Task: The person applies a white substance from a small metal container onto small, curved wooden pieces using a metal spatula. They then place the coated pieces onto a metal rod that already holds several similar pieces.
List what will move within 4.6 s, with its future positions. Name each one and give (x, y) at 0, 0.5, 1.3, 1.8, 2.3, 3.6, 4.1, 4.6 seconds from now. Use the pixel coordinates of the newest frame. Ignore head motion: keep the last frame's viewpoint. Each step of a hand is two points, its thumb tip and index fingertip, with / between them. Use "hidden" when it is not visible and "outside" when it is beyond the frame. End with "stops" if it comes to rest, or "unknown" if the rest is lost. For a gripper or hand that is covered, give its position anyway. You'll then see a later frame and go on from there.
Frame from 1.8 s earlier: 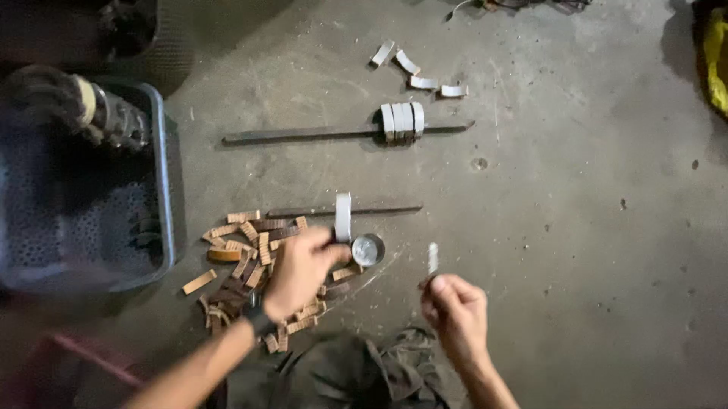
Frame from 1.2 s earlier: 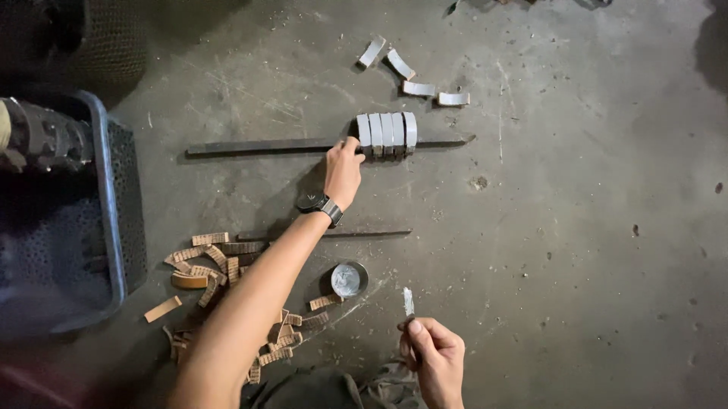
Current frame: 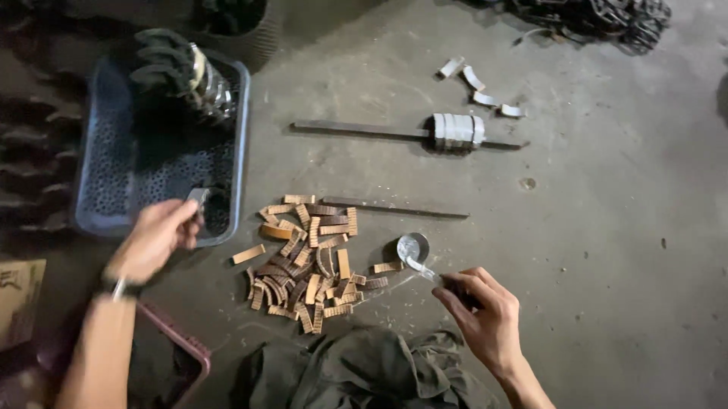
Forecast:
metal spatula: (430, 274) (409, 319) (429, 317) (438, 310) (438, 316) (429, 330) (433, 330) (441, 317)
curved metal brake shoe: (198, 202) (376, 289) (394, 298) (400, 301) (394, 299) (405, 304) (409, 304) (419, 332)
left hand: (192, 206)/(200, 215) (378, 333)/(374, 306) (393, 339)/(383, 317) (390, 343)/(378, 313) (394, 341)/(389, 319) (401, 344)/(395, 324) (405, 345)/(396, 326) (402, 363)/(398, 339)
right hand: (439, 290)/(446, 278) (429, 324)/(425, 333) (450, 330)/(445, 311) (454, 321)/(453, 306) (464, 325)/(461, 318) (456, 340)/(447, 331) (449, 341)/(451, 331) (457, 321)/(456, 327)

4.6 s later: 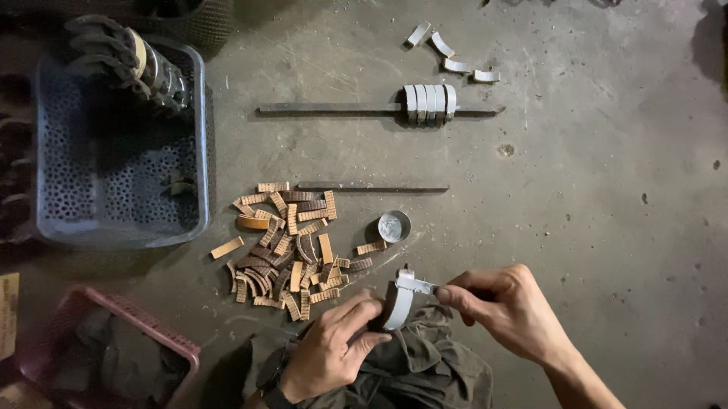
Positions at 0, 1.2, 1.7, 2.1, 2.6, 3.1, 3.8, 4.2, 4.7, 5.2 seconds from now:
metal spatula: (425, 287) (444, 250) (436, 240) (409, 238) (406, 240) (409, 246) (412, 245) (415, 248) (406, 260) (399, 250)
curved metal brake shoe: (399, 302) (388, 99) (395, 104) stops
curved ribbed wooden piece: hidden hidden hidden hidden hidden hidden hidden hidden (347, 245) (366, 254)
left hand: (387, 335)/(383, 311) (386, 125)/(383, 119) (375, 188)/(370, 179) (386, 254)/(375, 201) (386, 248)/(396, 206) (395, 250)/(377, 201) (242, 287)/(249, 273) (256, 271)/(265, 254) (343, 276)/(325, 265) (368, 283)/(344, 280)
right hand: (441, 290)/(441, 297) (453, 259)/(442, 269) (441, 257)/(445, 249) (426, 243)/(429, 244) (422, 243)/(420, 246) (419, 250)/(413, 252) (420, 254)/(427, 248) (423, 259)/(430, 250) (421, 272)/(406, 282) (420, 267)/(418, 269)

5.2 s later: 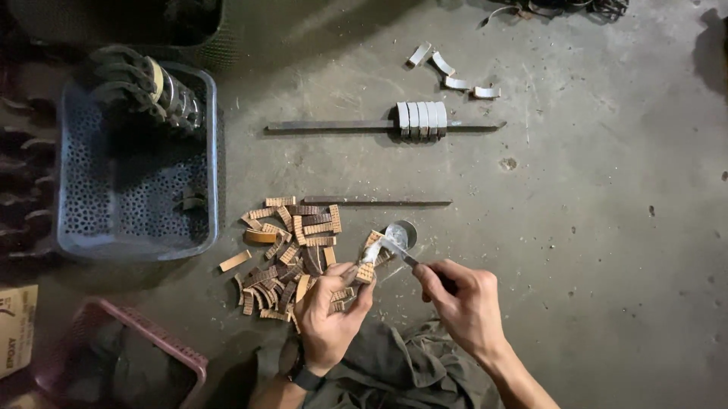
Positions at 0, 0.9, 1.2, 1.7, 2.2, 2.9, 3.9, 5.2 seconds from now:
metal spatula: (403, 254) (423, 241) (390, 245) (402, 262) (397, 268) (442, 234) (413, 246) (401, 261)
curved ribbed wooden piece: (370, 256) (380, 281) (389, 291) (375, 257) (374, 257) (366, 225) (420, 77) (420, 77)
left hand: (373, 285)/(350, 281) (363, 278)/(370, 259) (381, 287)/(383, 257) (371, 283)/(352, 277) (370, 285)/(351, 282) (356, 250)/(346, 238) (341, 144)/(339, 144) (291, 256)/(273, 243)
right hand: (423, 270)/(421, 272) (429, 267)/(425, 257) (405, 271)/(401, 263) (417, 276)/(408, 281) (416, 283)/(414, 279) (454, 252)/(449, 251) (424, 258)/(426, 251) (410, 274)/(415, 262)

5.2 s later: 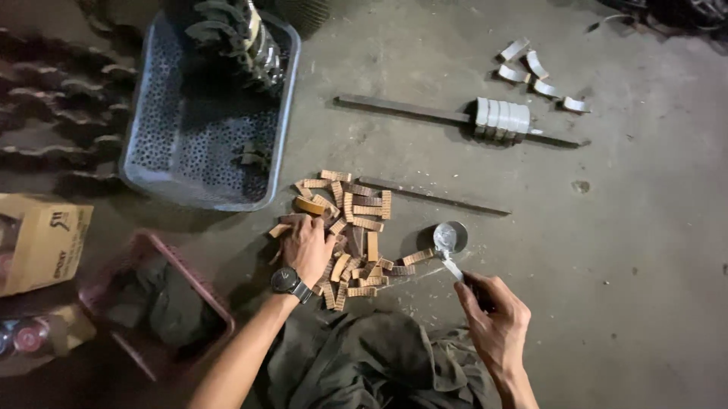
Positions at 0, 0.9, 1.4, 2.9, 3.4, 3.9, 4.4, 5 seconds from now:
metal spatula: (454, 269) (456, 265) (470, 255) (479, 229) (460, 265) (466, 263) (473, 263) (449, 272)
curved ribbed wooden piece: hidden (419, 241) (441, 246) (454, 271) (441, 259) (455, 271) (460, 164) (556, 79)
left hand: (333, 236)/(317, 218) (395, 264)/(378, 249) (415, 269)/(395, 266) (422, 286)/(417, 271) (414, 281)/(402, 269) (433, 292)/(414, 282) (420, 183)/(410, 174) (535, 84)/(537, 75)
right hand: (462, 285)/(468, 274) (470, 284)/(455, 286) (483, 274)/(476, 270) (491, 262)/(479, 254) (473, 280)/(466, 282) (480, 281)/(477, 277) (481, 283)/(476, 281) (457, 284)/(455, 285)

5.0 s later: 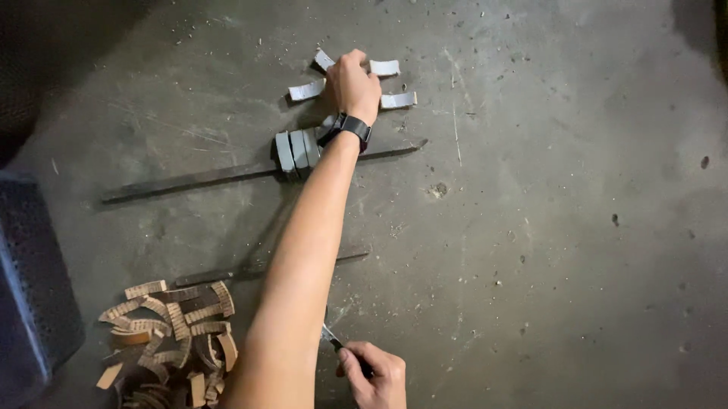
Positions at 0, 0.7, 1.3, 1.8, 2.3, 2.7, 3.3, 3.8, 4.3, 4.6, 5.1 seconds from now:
metal spatula: (334, 341) (328, 351) (313, 384) (309, 395) (305, 403) (305, 405) (297, 408) outside outside (277, 403) (271, 406)
curved ribbed wooden piece: hidden hidden hidden hidden hidden hidden (109, 408) outside outside outside outside
curved ribbed wooden piece: hidden hidden hidden hidden hidden (152, 362) (140, 384) (129, 404) stops
left hand: (373, 71)/(370, 59) (117, 349)/(116, 340) outside/(172, 370) (98, 385)/(98, 370) (151, 366)/(150, 355) (137, 372)/(145, 361) (140, 393)/(144, 374) (191, 405)/(191, 379) outside outside outside
right hand: (345, 353)/(344, 353) (337, 369)/(342, 356) (327, 408)/(332, 390) outside/(327, 401) outside/(324, 407) outside/(323, 408) outside outside outside outside outside

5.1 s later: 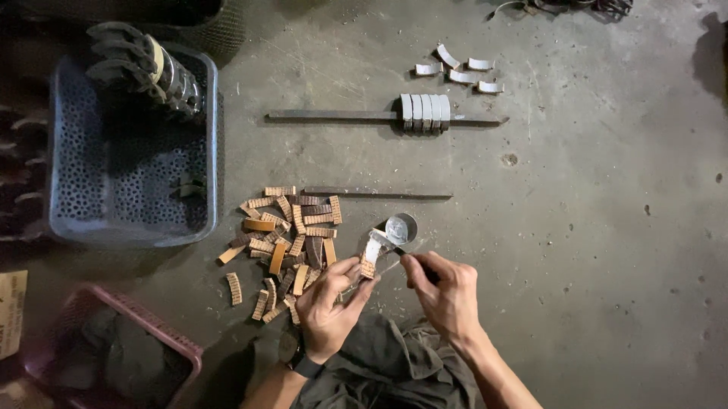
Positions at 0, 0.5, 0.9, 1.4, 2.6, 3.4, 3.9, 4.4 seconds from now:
metal spatula: (392, 247) (395, 233) (395, 206) (379, 254) (438, 229) (442, 236) (428, 235) (411, 244)
curved ribbed wooden piece: (372, 253) (363, 280) (383, 249) (374, 237) (352, 161) (420, 55) stops
left hand: (372, 279)/(353, 277) (352, 260)/(369, 250) (373, 271)/(365, 248) (368, 266)/(352, 258) (334, 179)/(325, 175) (370, 118)/(371, 110) (388, 263)/(372, 207) (403, 246)/(394, 197)
right hand: (407, 260)/(406, 260) (409, 257)/(403, 245) (402, 234)/(398, 226) (395, 265)/(390, 277) (448, 244)/(437, 251) (451, 248)/(447, 248) (443, 246)/(442, 242) (416, 245)/(416, 249)

